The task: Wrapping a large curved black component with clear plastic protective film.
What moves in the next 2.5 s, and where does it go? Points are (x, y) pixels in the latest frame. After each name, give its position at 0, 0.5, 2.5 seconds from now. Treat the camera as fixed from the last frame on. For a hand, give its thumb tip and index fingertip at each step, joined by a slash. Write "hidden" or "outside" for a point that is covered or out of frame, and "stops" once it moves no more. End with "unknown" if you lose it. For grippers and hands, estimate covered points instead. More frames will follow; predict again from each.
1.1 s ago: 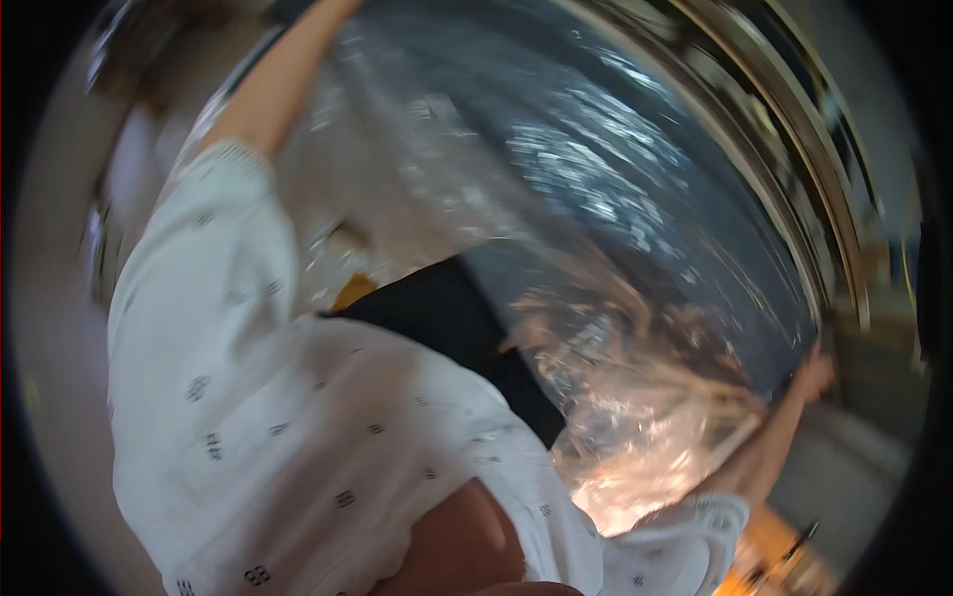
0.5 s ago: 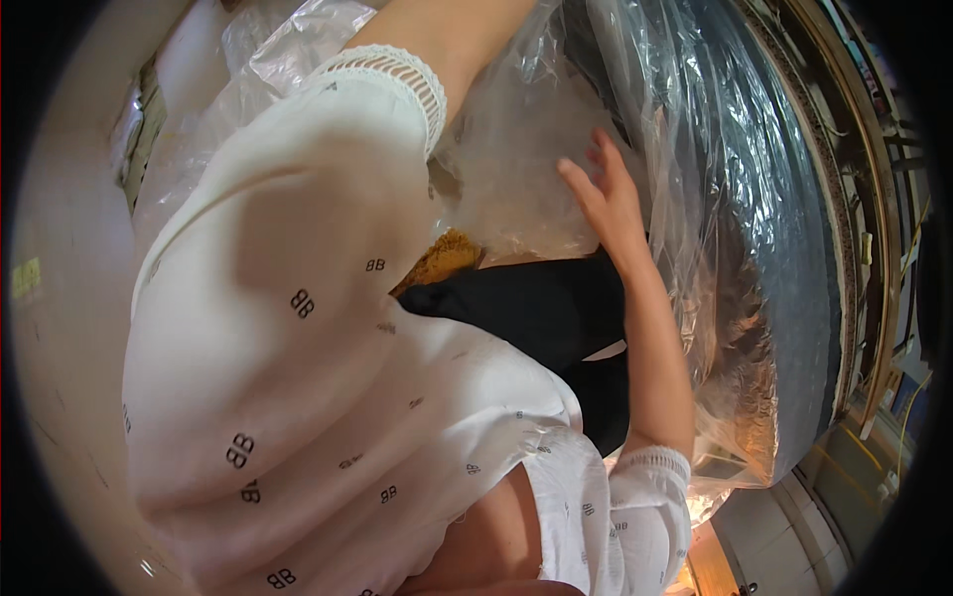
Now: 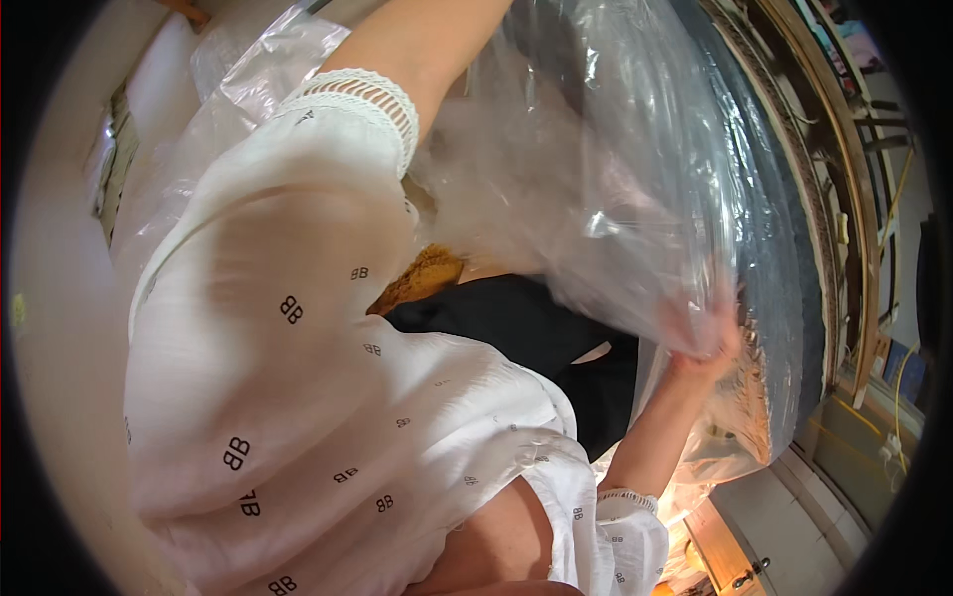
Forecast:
clear plastic film: (625, 194) (661, 250) (673, 304)
right hand: (724, 306)/(711, 259) (623, 333)/(683, 328) (802, 421)/(804, 418)

